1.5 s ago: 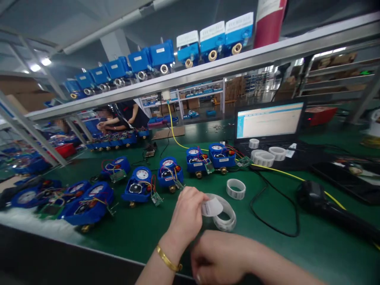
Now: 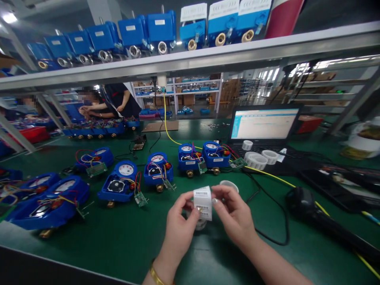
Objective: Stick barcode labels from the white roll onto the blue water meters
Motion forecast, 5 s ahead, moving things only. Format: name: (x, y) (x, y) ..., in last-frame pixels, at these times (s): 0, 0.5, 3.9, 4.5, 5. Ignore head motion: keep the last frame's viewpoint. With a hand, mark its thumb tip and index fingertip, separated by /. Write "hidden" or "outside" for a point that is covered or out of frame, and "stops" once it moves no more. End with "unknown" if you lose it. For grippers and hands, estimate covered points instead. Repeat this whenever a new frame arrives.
white barcode label roll: (202, 206) (201, 208) (196, 225) stops
blue water meter: (121, 183) (121, 183) (114, 216) (117, 255) (103, 263)
left hand: (199, 209)/(198, 194) (197, 200)/(201, 199) (99, 214)/(101, 217) (94, 267)/(109, 259) (89, 266)/(107, 254)
right hand: (214, 200)/(212, 190) (210, 203)/(206, 191) (218, 204)/(216, 202) (130, 277)/outside (120, 259)/(115, 271)

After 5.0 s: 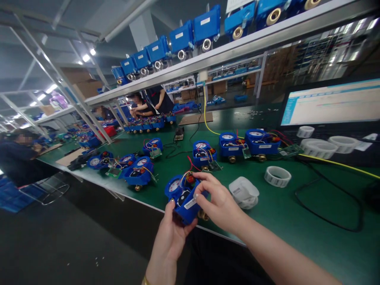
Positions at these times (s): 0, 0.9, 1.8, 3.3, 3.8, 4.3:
blue water meter: (184, 198) (183, 198) (176, 174) (186, 146) stops
blue water meter: (203, 155) (203, 155) (200, 152) (205, 144) stops
blue water meter: (139, 173) (139, 173) (139, 173) (139, 173) (136, 175) (151, 178)
left hand: (175, 200)/(181, 198) (175, 201)/(179, 196) (165, 172)/(169, 176) (119, 176)/(120, 175) (123, 176)/(129, 180) (139, 182)/(142, 186)
right hand: (198, 194)/(198, 199) (199, 190)/(197, 194) (206, 157)/(206, 150) unknown

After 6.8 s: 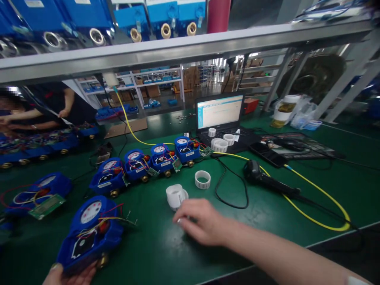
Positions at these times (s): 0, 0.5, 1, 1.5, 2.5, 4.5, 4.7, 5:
white barcode label roll: (202, 179) (200, 180) (198, 187) (211, 210) (193, 199) hidden hidden hidden
right hand: (181, 220)/(175, 224) (209, 179)/(209, 181) (209, 182)/(211, 185) (220, 192)/(217, 200) (208, 201)/(211, 196) unknown

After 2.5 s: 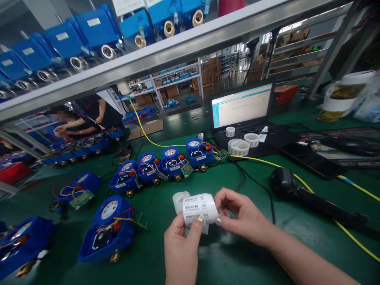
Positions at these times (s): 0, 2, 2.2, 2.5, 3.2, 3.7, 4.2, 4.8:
white barcode label roll: (199, 211) hidden hidden hidden (204, 201) (219, 180) (220, 194) (220, 191)
blue water meter: (107, 229) (107, 229) (107, 229) (107, 229) (107, 229) (107, 229) (111, 236) (134, 251)

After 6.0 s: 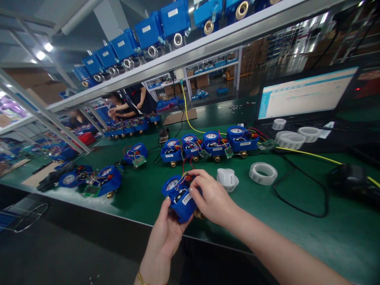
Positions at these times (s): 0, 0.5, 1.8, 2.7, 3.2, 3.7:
blue water meter: (182, 197) (185, 202) (187, 179) stops
blue water meter: (135, 154) (135, 154) (135, 154) hidden hidden (136, 180)
left hand: (172, 197)/(178, 196) (176, 205)/(180, 203) (138, 177)/(144, 182) unknown
right hand: (193, 187)/(193, 193) (200, 197)/(203, 180) unknown

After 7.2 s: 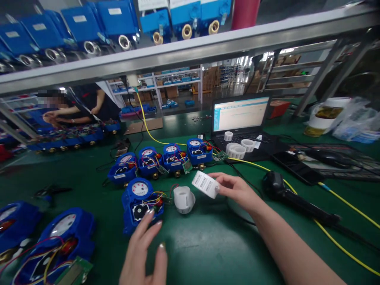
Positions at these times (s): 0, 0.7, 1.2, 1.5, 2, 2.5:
white barcode label roll: (206, 184) (192, 209) (191, 211) (212, 216) (206, 212) (201, 212)
left hand: (159, 244)/(159, 226) (191, 219)/(190, 201) (190, 211)/(191, 199) (210, 236)/(207, 213) (202, 221)/(205, 216) (196, 218)/(199, 210)
right hand: (214, 187)/(216, 190) (208, 208)/(204, 202) (206, 216)/(202, 205) (211, 198)/(210, 191) (218, 193)/(208, 193) (210, 207)/(204, 199)

